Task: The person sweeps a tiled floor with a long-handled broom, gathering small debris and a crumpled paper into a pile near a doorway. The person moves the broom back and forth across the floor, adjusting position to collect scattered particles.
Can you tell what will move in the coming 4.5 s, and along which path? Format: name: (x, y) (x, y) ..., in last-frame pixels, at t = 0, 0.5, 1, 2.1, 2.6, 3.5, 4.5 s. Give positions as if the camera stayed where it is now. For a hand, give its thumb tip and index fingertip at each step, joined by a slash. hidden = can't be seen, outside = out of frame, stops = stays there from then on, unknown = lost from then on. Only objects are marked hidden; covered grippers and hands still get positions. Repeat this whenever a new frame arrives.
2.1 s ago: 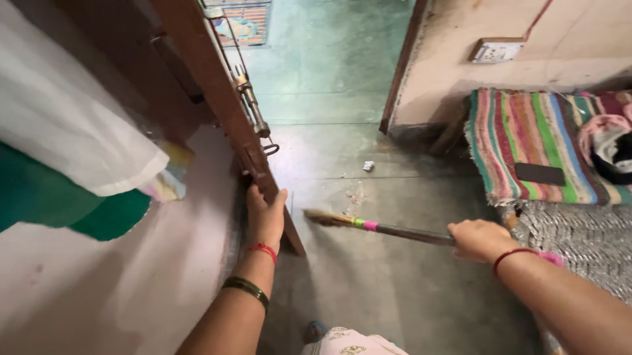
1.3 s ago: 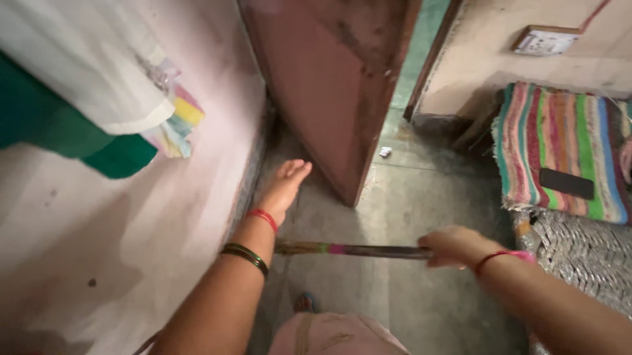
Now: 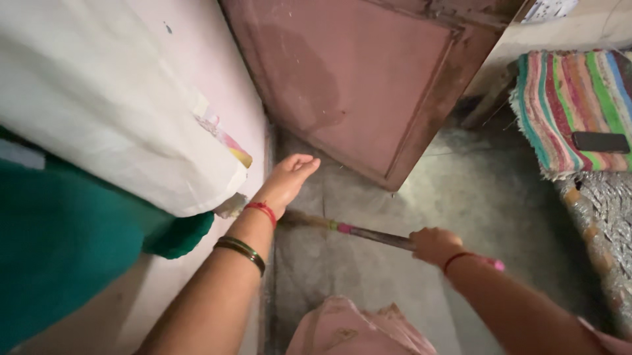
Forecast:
grass broom with pink-tipped handle: (367, 234) (374, 243) (350, 219) (320, 180) (355, 203) (435, 264) (472, 290)
left hand: (316, 159)/(314, 157) (309, 146)/(300, 143) (272, 135)/(257, 133) (277, 135)/(268, 134) (280, 148)/(273, 144) (427, 180)/(415, 170) (465, 214)/(460, 192)
right hand: (413, 255)/(414, 244) (420, 261)/(421, 250) (396, 242)/(398, 234) (331, 201)/(339, 206) (382, 228)/(387, 235) (477, 307)/(481, 310) (510, 339)/(509, 328)

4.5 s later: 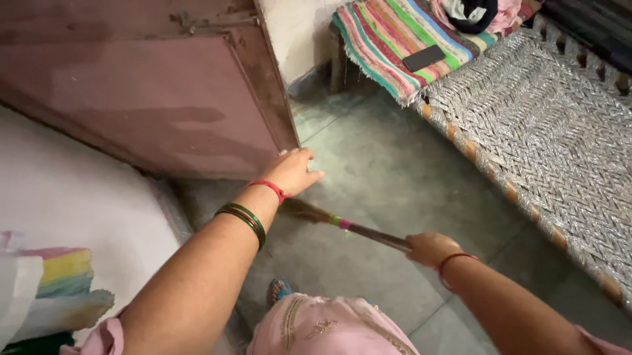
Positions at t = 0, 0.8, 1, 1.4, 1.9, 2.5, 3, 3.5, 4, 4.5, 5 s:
grass broom with pink-tipped handle: (367, 233) (389, 241) (391, 249) (386, 241) (387, 251) (403, 235) (398, 229) (376, 263) (379, 267) (369, 267) (343, 255)
brown wooden door: (168, 89) (196, 87) (207, 85) (189, 97) (160, 103) (138, 118) (104, 140) (113, 111) (116, 110) (108, 117) (57, 171)
left hand: (321, 174)/(311, 156) (299, 123)/(297, 113) (294, 120)/(292, 108) (288, 128)/(286, 121) (262, 147)/(260, 146) (245, 170)/(246, 162) (202, 191)/(207, 185) (219, 160)/(217, 160) (232, 155)/(230, 152) (224, 185)/(221, 164) (193, 221)/(197, 211)
right hand: (408, 255)/(406, 246) (436, 273)/(437, 264) (435, 279)/(437, 269) (431, 269)/(436, 262) (435, 275)/(436, 264) (453, 266)/(456, 250) (451, 252)/(450, 235) (437, 278)/(429, 259) (429, 294)/(433, 284) (416, 293)/(423, 278) (396, 272)/(396, 257)

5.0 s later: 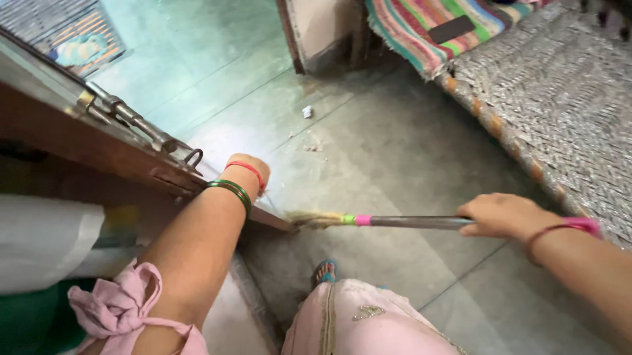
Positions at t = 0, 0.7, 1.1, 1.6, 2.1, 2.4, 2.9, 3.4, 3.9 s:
grass broom with pink-tipped handle: (405, 222) (341, 218) (326, 200) (321, 186) (344, 180) (349, 147) (376, 129) (436, 120) (402, 118)
brown wooden door: (118, 148) (56, 186) stops
left hand: (255, 192)/(255, 183) (247, 182)/(244, 166) (241, 161)/(239, 154) (222, 133)/(228, 129) (236, 115)/(242, 115) (257, 104)/(260, 105) (292, 102)/(290, 105) (333, 82)/(328, 88) (320, 85)/(315, 89)
right hand: (465, 236)/(461, 222) (381, 224)/(383, 213) (380, 216)/(378, 203) (360, 202)/(371, 192) (390, 183)/(386, 173) (401, 153)/(395, 142) (421, 131)/(416, 121) (481, 86)/(475, 87) (455, 101)/(449, 95)

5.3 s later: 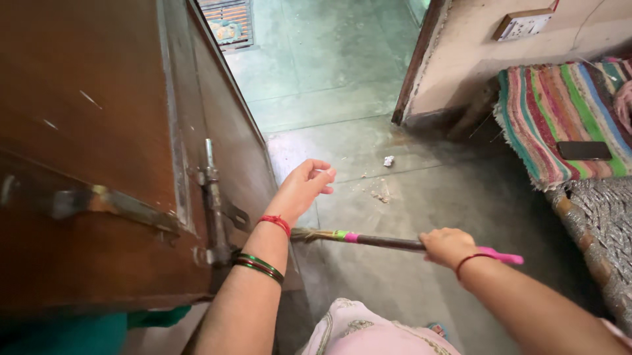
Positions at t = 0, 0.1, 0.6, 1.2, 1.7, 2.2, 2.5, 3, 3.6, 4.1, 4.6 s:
grass broom with pink-tipped handle: (383, 242) (382, 232) (391, 195) (361, 208) (386, 204) (405, 211) (380, 214) (391, 212) (380, 194) (395, 190) (434, 169)
crumpled paper ball: (389, 161) (389, 161) (389, 161) (389, 161) (389, 161) (389, 161) (389, 161) (389, 161) (389, 161) (393, 148) (400, 102)
left hand: (331, 171)/(330, 169) (328, 172)/(327, 169) (314, 175)/(317, 170) (295, 179)/(299, 175) (309, 183)/(314, 177) (303, 182)/(308, 177) (297, 182)/(303, 177) (295, 177)/(301, 173) (300, 176)/(305, 172) (310, 168)/(315, 166) (368, 140)/(367, 139)
right hand: (427, 258)/(429, 245) (419, 253)/(425, 239) (376, 221)/(375, 224) (346, 224)/(348, 226) (398, 241)/(399, 222) (382, 216)/(379, 219) (363, 222)/(365, 224) (369, 220)/(368, 223) (376, 216)/(380, 216) (391, 204)/(394, 207) (415, 179)/(416, 184)

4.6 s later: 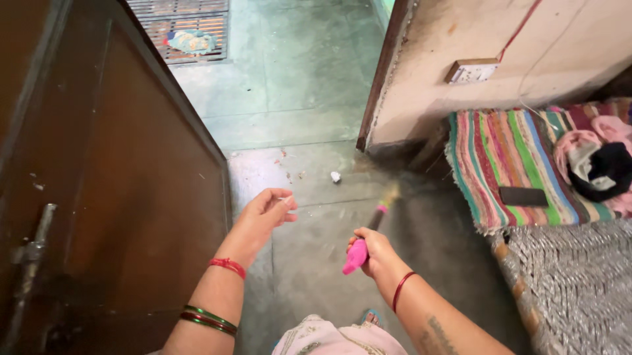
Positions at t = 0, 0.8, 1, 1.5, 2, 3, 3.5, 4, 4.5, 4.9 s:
grass broom with pink-tipped handle: (375, 221) (413, 223) (422, 227) (391, 210) (434, 213) (401, 226) (418, 233) (373, 255) (364, 209) (362, 235)
left hand: (287, 200)/(291, 196) (326, 195)/(326, 193) (322, 198)/(321, 196) (332, 195)/(330, 194) (327, 199)/(326, 198) (317, 203)/(320, 201) (293, 203)/(297, 202) (271, 207)/(278, 206) (263, 193)/(271, 195) (279, 177)/(283, 178)
right hand: (356, 231)/(356, 235) (391, 225)/(389, 228) (396, 229)/(398, 231) (385, 224)/(385, 230) (426, 197)/(427, 199) (396, 245)/(399, 246) (394, 230)/(393, 234) (345, 255)/(346, 258) (392, 253)/(395, 248) (407, 237)/(409, 230)

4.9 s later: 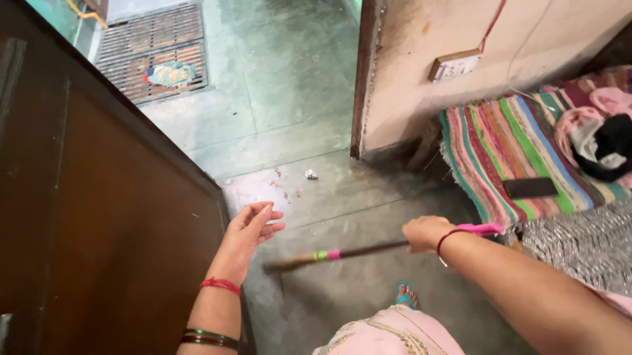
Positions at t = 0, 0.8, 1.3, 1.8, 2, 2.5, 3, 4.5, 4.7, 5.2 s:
grass broom with pink-tipped handle: (365, 249) (423, 197) (427, 171) (433, 175) (419, 175) (402, 205) (385, 192) (336, 198) (327, 222) (322, 170)
left hand: (266, 207)/(273, 206) (337, 169)/(336, 170) (351, 159)/(349, 162) (354, 157)/(352, 159) (347, 157)/(344, 160) (314, 159)/(312, 162) (287, 145)/(290, 148) (238, 140)/(246, 144) (229, 141)/(237, 146) (213, 133)/(221, 139)
right hand: (413, 248)/(415, 240) (471, 196)/(468, 185) (469, 184)/(468, 173) (473, 176)/(471, 169) (462, 186)/(455, 172) (440, 192)/(436, 188) (430, 189)/(426, 178) (382, 193)/(382, 183) (365, 209)/(363, 201) (363, 171)/(360, 161)

